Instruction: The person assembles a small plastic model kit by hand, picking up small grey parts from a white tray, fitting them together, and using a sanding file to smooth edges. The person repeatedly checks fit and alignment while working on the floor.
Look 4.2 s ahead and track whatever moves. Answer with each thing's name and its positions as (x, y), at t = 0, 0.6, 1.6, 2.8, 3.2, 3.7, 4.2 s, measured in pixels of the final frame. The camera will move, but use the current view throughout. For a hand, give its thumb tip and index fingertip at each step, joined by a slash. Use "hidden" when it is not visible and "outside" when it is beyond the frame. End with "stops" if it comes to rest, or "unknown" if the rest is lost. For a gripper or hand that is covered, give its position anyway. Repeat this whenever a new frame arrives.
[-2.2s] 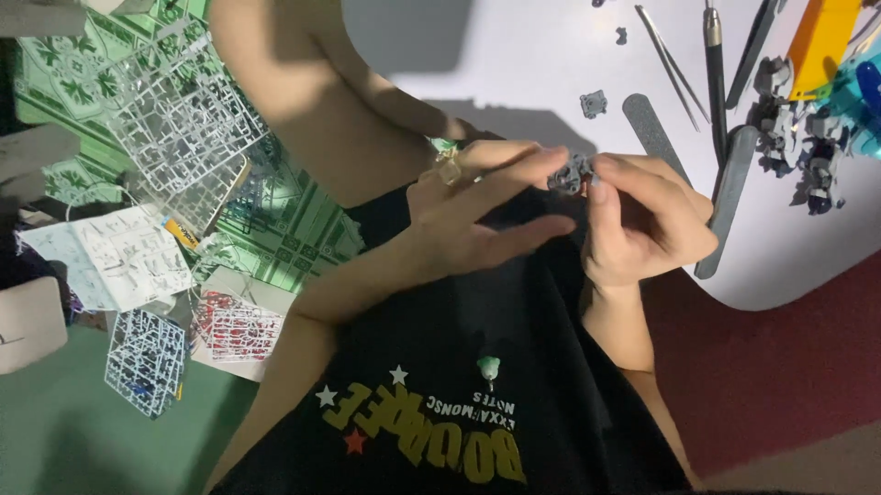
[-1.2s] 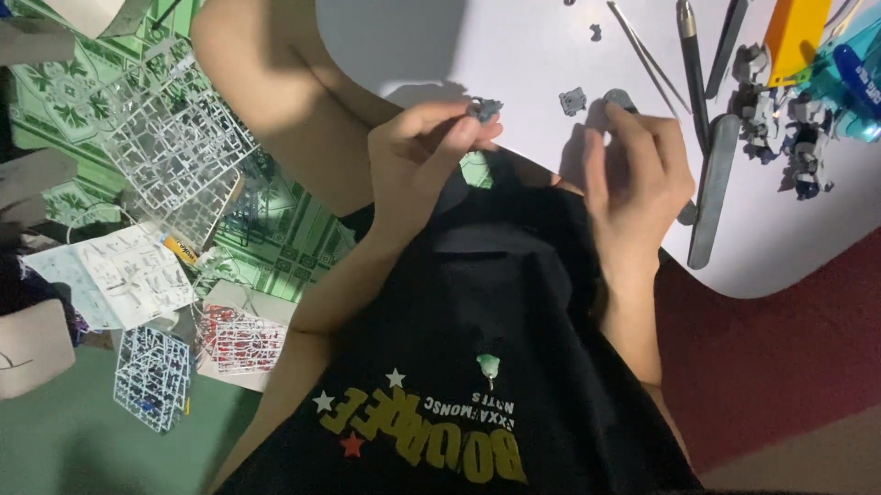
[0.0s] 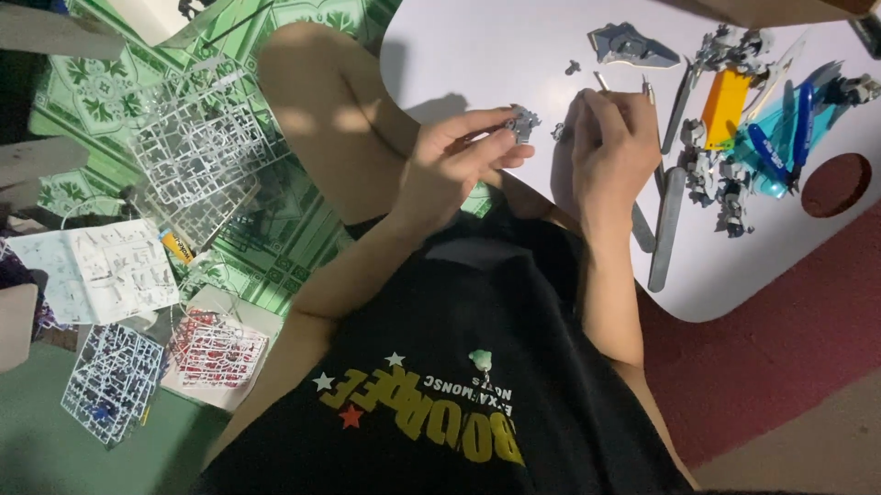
grey plastic model subassembly: (522, 124) (536, 144) (542, 160) (550, 188) (552, 196) (552, 204) (549, 171)
tiny grey plastic connector: (566, 131) (550, 178) (556, 190) hidden hidden hidden hidden
left hand: (504, 138)/(518, 115) (525, 164)/(522, 144) (540, 181)/(540, 153) (541, 204)/(542, 176) (546, 213)/(546, 189) (550, 214)/(552, 197) (538, 187)/(545, 169)
right hand: (584, 106)/(585, 94) (554, 180)/(571, 178) (550, 184)/(568, 186) (566, 206)/(586, 199) (559, 206)/(574, 183) (553, 207)/(570, 187) (562, 183)/(569, 168)

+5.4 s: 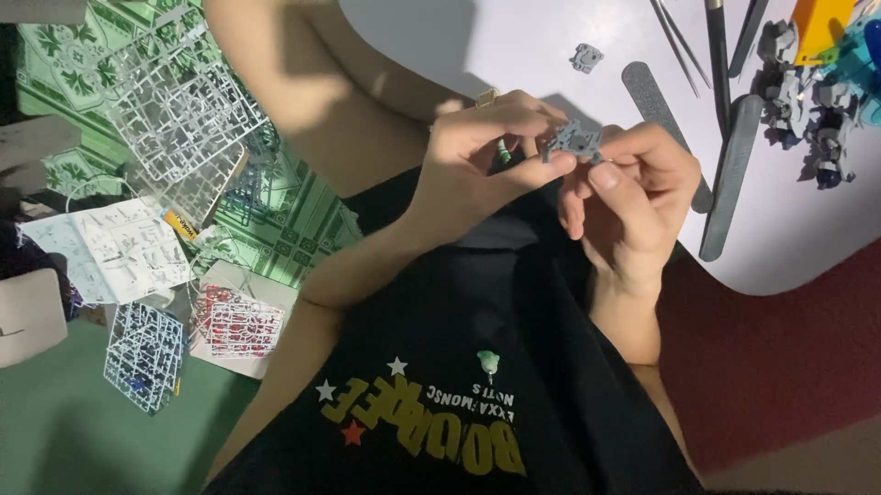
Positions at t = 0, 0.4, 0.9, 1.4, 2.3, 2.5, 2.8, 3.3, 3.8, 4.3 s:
grey plastic model subassembly: (573, 142) (575, 149) (576, 162) (573, 163) (568, 201) (565, 214) (557, 237) (583, 241) (568, 214) (577, 167)
left hand: (564, 170)/(565, 150) (568, 173)/(563, 143) (569, 183)/(571, 156) (563, 186)/(563, 158) (562, 208)/(568, 192) (540, 222)/(565, 210) (549, 241)/(573, 223) (573, 254)/(581, 237) (585, 234)/(579, 222) (579, 220)/(567, 158)
right hand: (605, 167)/(602, 161) (606, 172)/(607, 167) (599, 175)/(604, 169) (602, 180)/(600, 163) (579, 207)/(597, 199) (575, 220)/(591, 218) (590, 249)/(599, 222) (582, 247)/(602, 246) (587, 214)/(603, 208) (594, 175)/(619, 144)

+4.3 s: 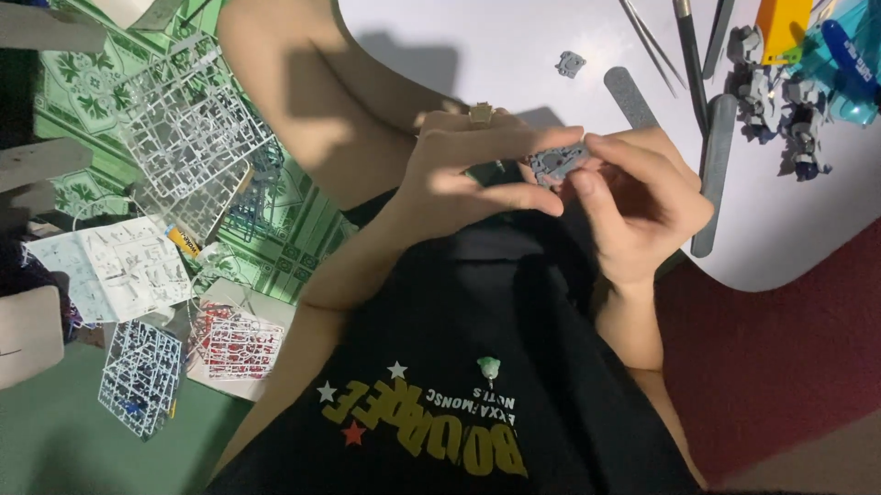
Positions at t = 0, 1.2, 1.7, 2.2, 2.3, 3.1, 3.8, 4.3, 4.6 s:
grey plastic model subassembly: (557, 161) (527, 114) (526, 107) (518, 82) (527, 89) (558, 115) (575, 135) (578, 147) (578, 152)
square grey plastic cover piece: (570, 63) (570, 63) (572, 70) (580, 83) (584, 73) (589, 125) (624, 137) (592, 144) (591, 138)
left hand: (562, 209)/(547, 151) (535, 146)/(534, 90) (526, 141)/(527, 98) (519, 107)/(517, 60) (531, 109)/(522, 64) (551, 141)/(561, 89) (566, 161)/(571, 111) (563, 167)/(577, 128) (561, 170)/(573, 140)
right hand: (575, 170)/(595, 139) (594, 106)/(613, 78) (574, 90)/(593, 66) (577, 106)/(597, 81) (574, 104)/(596, 71) (606, 133)/(606, 128) (640, 148)/(646, 138) (592, 157)/(612, 142) (591, 156)/(609, 141)

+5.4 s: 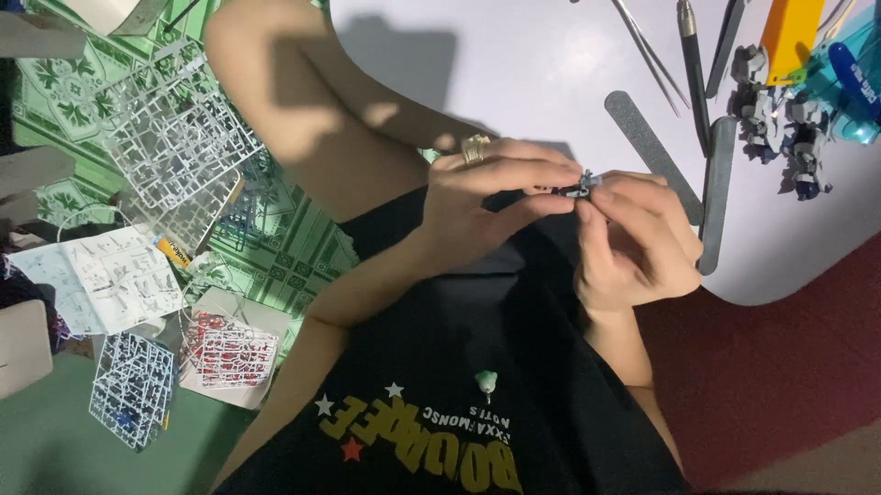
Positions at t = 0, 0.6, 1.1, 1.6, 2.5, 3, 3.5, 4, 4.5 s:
grey plastic model subassembly: (574, 190) (587, 203) (585, 197) (590, 205) (580, 212) (581, 187) (576, 179) (575, 200) (571, 202)
left hand: (573, 201)/(580, 170) (574, 211)/(575, 193) (572, 202)/(580, 183) (577, 236)/(586, 201) (564, 229)/(568, 199) (559, 200)/(571, 176) (559, 177)/(576, 166) (564, 217)/(579, 185) (562, 217)/(580, 189)
right hand: (578, 192)/(593, 190) (593, 209)/(614, 208) (596, 197)/(601, 203) (577, 208)/(611, 213) (572, 224)/(607, 212) (569, 198)/(597, 176) (584, 177)/(596, 155) (582, 200)/(598, 190) (579, 200)/(594, 185)

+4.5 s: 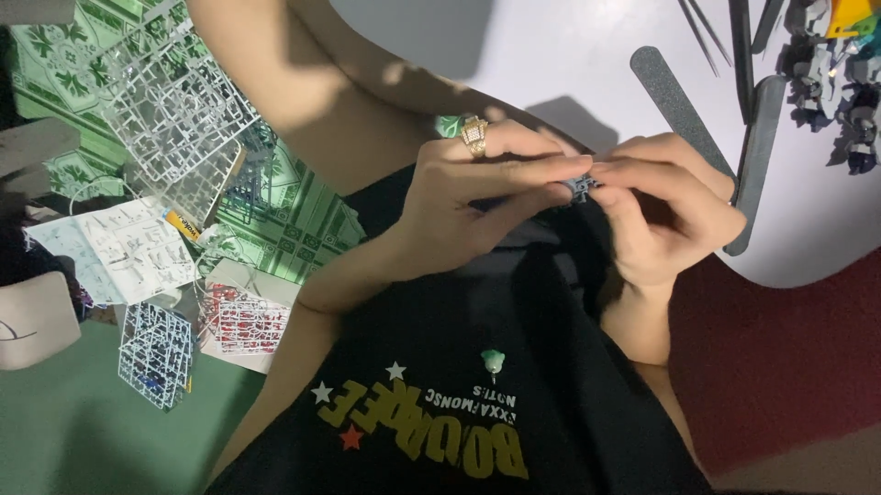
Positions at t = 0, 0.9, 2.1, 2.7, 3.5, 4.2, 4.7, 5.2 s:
grey plastic model subassembly: (580, 187) (587, 156) (581, 175) (588, 171) (595, 201) (597, 206) (598, 184) (602, 207)
left hand: (568, 205)/(588, 175) (567, 164)/(589, 130) (573, 190)/(582, 154) (578, 189)/(590, 154) (577, 245)/(590, 225) (580, 236)/(581, 214) (579, 202)/(595, 177) (580, 205)/(591, 182)
right hand: (589, 183)/(606, 166) (604, 150)/(611, 129) (585, 184)/(601, 164) (594, 184)/(617, 156) (600, 232)/(619, 218) (602, 227)/(616, 215) (595, 191)/(621, 156) (591, 200)/(619, 175)

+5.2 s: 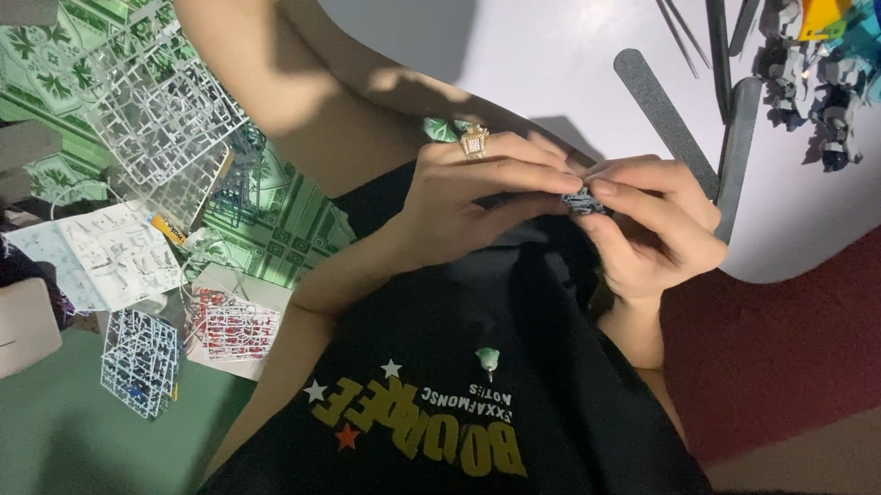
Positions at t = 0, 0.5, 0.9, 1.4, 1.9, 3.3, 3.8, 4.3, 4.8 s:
grey plastic model subassembly: (584, 202) (584, 169) (596, 176) (610, 143) (644, 82) (641, 126) (708, 141) (682, 169) (698, 132)
left hand: (562, 201)/(571, 178) (564, 176)/(573, 156) (569, 170)/(581, 169) (591, 140)/(604, 131) (619, 102)/(631, 83) (618, 133)/(639, 118) (696, 170)/(726, 135) (684, 185)/(708, 165) (680, 166)/(712, 165)
right hand: (573, 197)/(599, 171) (565, 180)/(595, 148) (584, 171)/(584, 153) (592, 147)/(601, 126) (635, 118)/(629, 104) (645, 143)/(654, 127) (686, 181)/(701, 147) (669, 172)/(682, 155) (694, 151)/(708, 103)

